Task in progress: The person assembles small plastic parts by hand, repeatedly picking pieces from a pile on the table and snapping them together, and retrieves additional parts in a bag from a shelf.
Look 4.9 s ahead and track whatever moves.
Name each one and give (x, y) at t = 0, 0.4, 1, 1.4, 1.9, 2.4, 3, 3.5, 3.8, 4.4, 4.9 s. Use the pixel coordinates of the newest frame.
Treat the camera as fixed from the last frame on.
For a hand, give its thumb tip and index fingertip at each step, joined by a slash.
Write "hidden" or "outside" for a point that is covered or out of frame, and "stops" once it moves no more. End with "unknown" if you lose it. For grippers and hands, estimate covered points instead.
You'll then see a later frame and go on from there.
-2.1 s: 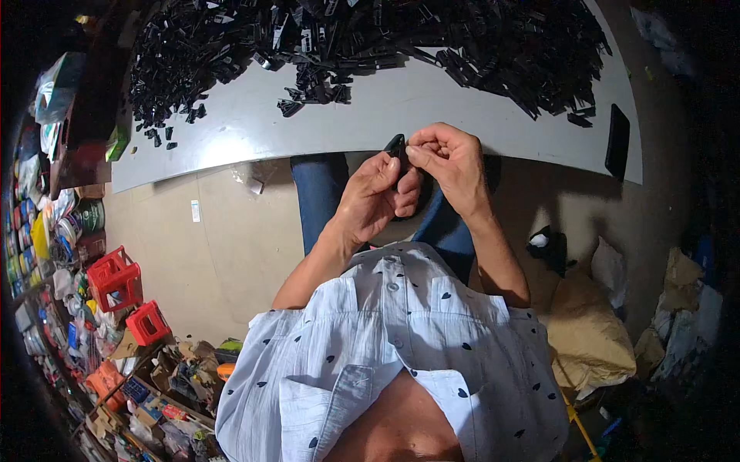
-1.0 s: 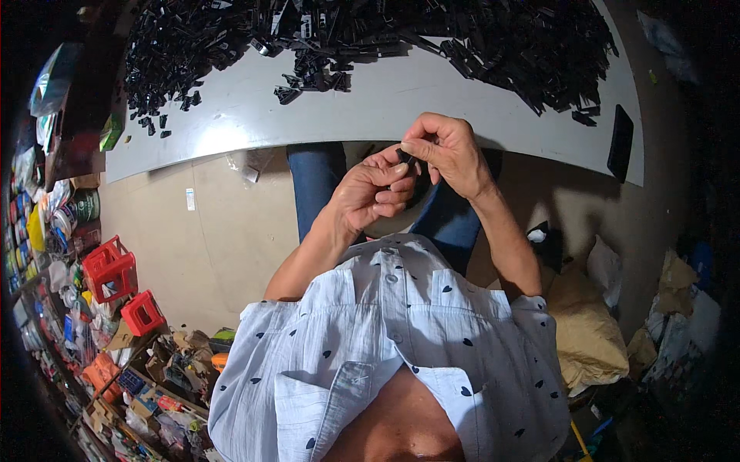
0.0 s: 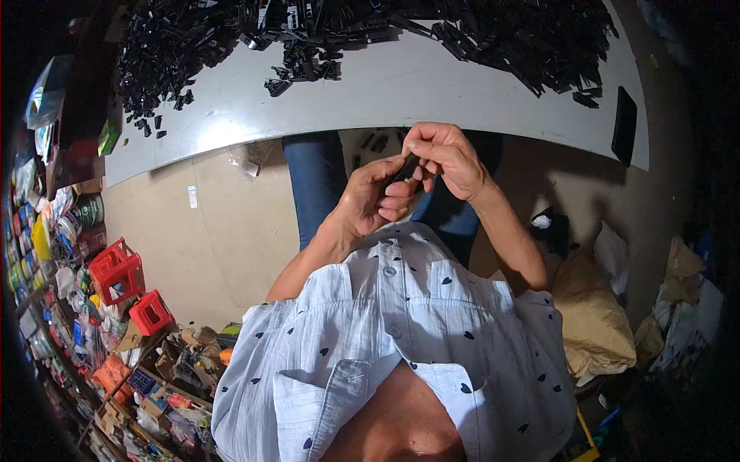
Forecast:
short black plastic clip piece: hidden hidden (342, 73) (368, 84) (364, 91) (365, 92) (368, 92) (368, 92) hidden hidden hidden
long slotted black plastic piece: hidden hidden hidden (427, 42) (435, 79) (427, 75) (402, 90) (385, 92) hidden hidden hidden
left hand: (399, 155)/(417, 175) (398, 157)/(411, 163) (343, 80)/(336, 70) (364, 97)/(367, 82) (363, 102)/(360, 79) (365, 102)/(360, 82) (366, 100)/(362, 85) (362, 101)/(360, 87) (349, 102)/(349, 97) (352, 100)/(346, 97) (354, 97)/(349, 92)
right hand: (412, 140)/(408, 153) (412, 140)/(409, 150) (405, 36)/(412, 27) (423, 42)/(432, 34) (434, 85)/(436, 66) (425, 86)/(424, 67) (404, 98)/(416, 88) (401, 94)/(400, 91) (377, 111)/(385, 107) (369, 108)/(376, 101) (375, 101)/(383, 95)

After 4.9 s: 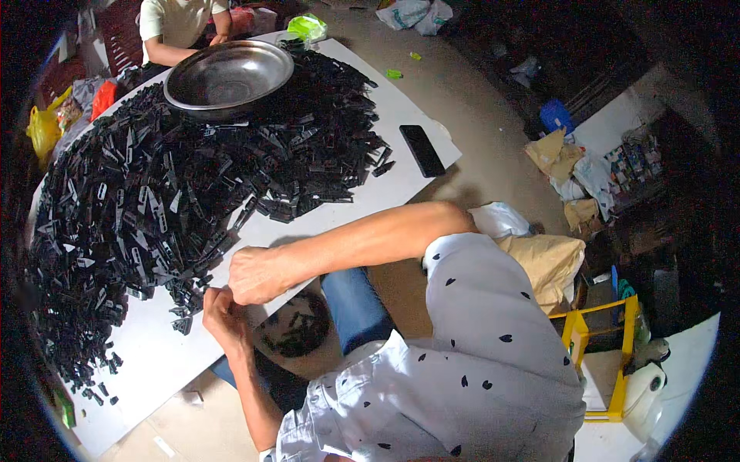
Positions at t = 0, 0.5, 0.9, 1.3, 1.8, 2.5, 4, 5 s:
short black plastic clip piece: hidden hidden hidden (224, 294) (244, 293) (246, 294) hidden (252, 306)
long slotted black plastic piece: (243, 216) (243, 216) (243, 216) (243, 218) (250, 269) (253, 285) hidden (263, 302)
left hand: (237, 302)/(232, 300) (302, 344)/(282, 332) (241, 325)/(231, 316) (223, 303)/(216, 295) (241, 303)/(234, 294) (245, 302)/(237, 294) (246, 302)/(246, 294) (240, 311)/(253, 300)
right hand: (254, 296)/(255, 287) (309, 319)/(315, 310) (317, 337)/(319, 328) (261, 214)/(254, 208) (253, 260)/(249, 262) (266, 282)/(266, 271) (272, 286)/(276, 280) (277, 293)/(283, 281)

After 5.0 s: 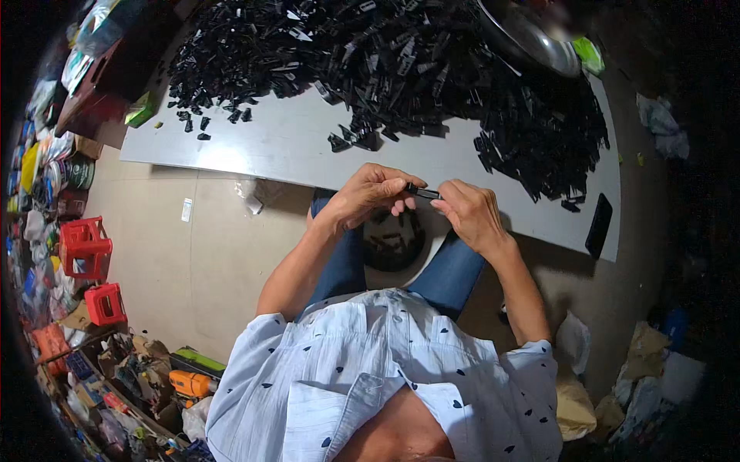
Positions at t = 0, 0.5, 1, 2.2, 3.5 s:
long slotted black plastic piece: (429, 194) (411, 239) hidden hidden hidden
short black plastic clip piece: hidden hidden (391, 141) (404, 168) (414, 167)
left hand: (405, 181)/(417, 186) (401, 227)/(399, 222) (385, 144)/(391, 131) (397, 175)/(402, 162) (412, 185)/(414, 181)
right hand: (436, 202)/(450, 199) (411, 250)/(424, 245) (429, 136)/(431, 123) (451, 183)/(457, 171) (438, 194)/(442, 193)

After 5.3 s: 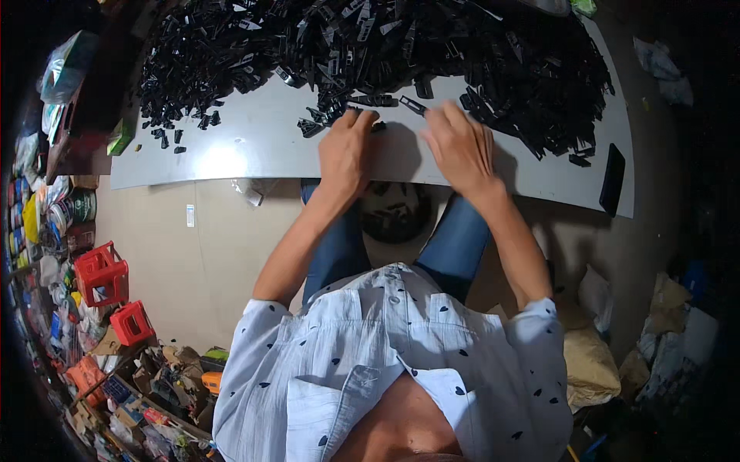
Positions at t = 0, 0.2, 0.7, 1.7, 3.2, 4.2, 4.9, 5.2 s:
short black plastic clip piece: (377, 127) (387, 135) (388, 144) (384, 146) (388, 145) (391, 150) hidden hidden
long slotted black plastic piece: (416, 107) (423, 111) (422, 138) (407, 145) (406, 145) hidden hidden hidden
left hand: (374, 141)/(377, 134) (385, 143)/(388, 133) (387, 148)/(388, 134) (383, 152)/(380, 139) (381, 152)/(383, 140) (381, 156)/(380, 153) (377, 152)/(377, 149) (377, 151)/(377, 148)
right hand: (420, 149)/(432, 143) (426, 117)/(431, 107) (423, 145)/(433, 135) (417, 150)/(423, 140) (416, 152)/(424, 142) (419, 158)/(422, 153) (411, 151)/(417, 149) (414, 154)/(417, 148)

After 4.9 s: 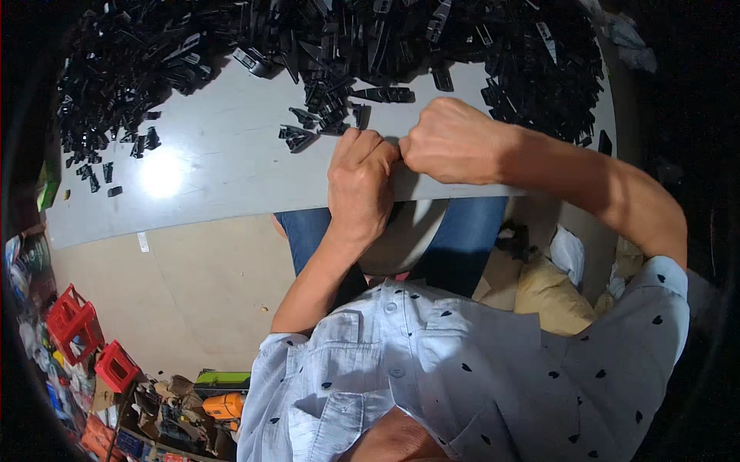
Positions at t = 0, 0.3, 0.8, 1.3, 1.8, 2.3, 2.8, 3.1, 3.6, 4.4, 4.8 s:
left hand: (385, 160)/(389, 158) (384, 159)/(388, 157) (382, 158)/(386, 159) (386, 161)/(390, 156) (390, 158)/(388, 152) (388, 163)/(390, 158) (391, 168)/(395, 161) (389, 169)/(396, 159) (495, 199)/(489, 188) (489, 205)/(505, 188) (499, 222)/(523, 214)
right hand: (427, 157)/(432, 152) (429, 159)/(431, 151) (427, 155)/(433, 151) (436, 162)/(441, 161) (432, 158)/(445, 146) (432, 157)/(433, 147) (428, 174)/(434, 169) (435, 167)/(436, 158) (481, 225)/(496, 220) (520, 373)/(524, 378) (504, 432)/(503, 435)

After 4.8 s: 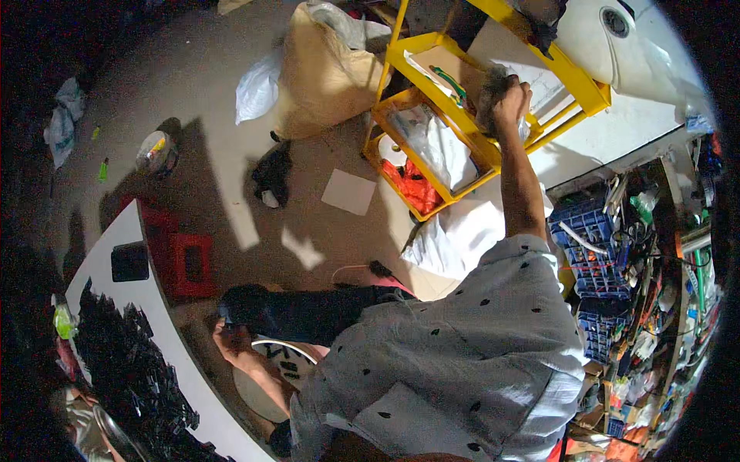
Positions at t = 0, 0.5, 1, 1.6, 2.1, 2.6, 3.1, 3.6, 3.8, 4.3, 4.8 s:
short black plastic clip piece: hidden hidden hidden (268, 418) (271, 425) (274, 433) (276, 447) (275, 447) (274, 453) (279, 442) hidden
long slotted black plastic piece: hidden hidden hidden hidden hidden (285, 422) (278, 434) (267, 435) (267, 441) (271, 434) hidden
clear plastic bag of parts: (499, 102) (360, 101) (169, 263) (162, 316) (82, 282) (98, 310) stops
left hand: (239, 328)/(217, 320) (247, 336)/(224, 329) (262, 392)/(241, 393) (281, 408)/(260, 412) (285, 417)/(272, 421) (275, 427)/(266, 429) (274, 446)/(270, 448) (274, 449)/(268, 444) outside/(265, 449) (273, 446)/(277, 447) outside
right hand: (506, 90)/(511, 87) (381, 74)/(377, 51) (183, 206)/(162, 189) (149, 270)/(130, 271) (63, 264)/(52, 269) (141, 347)/(134, 347) (338, 358)/(330, 361) (268, 430)/(259, 431) (266, 430)/(258, 432) (276, 432)/(265, 436) (257, 418)/(254, 416)

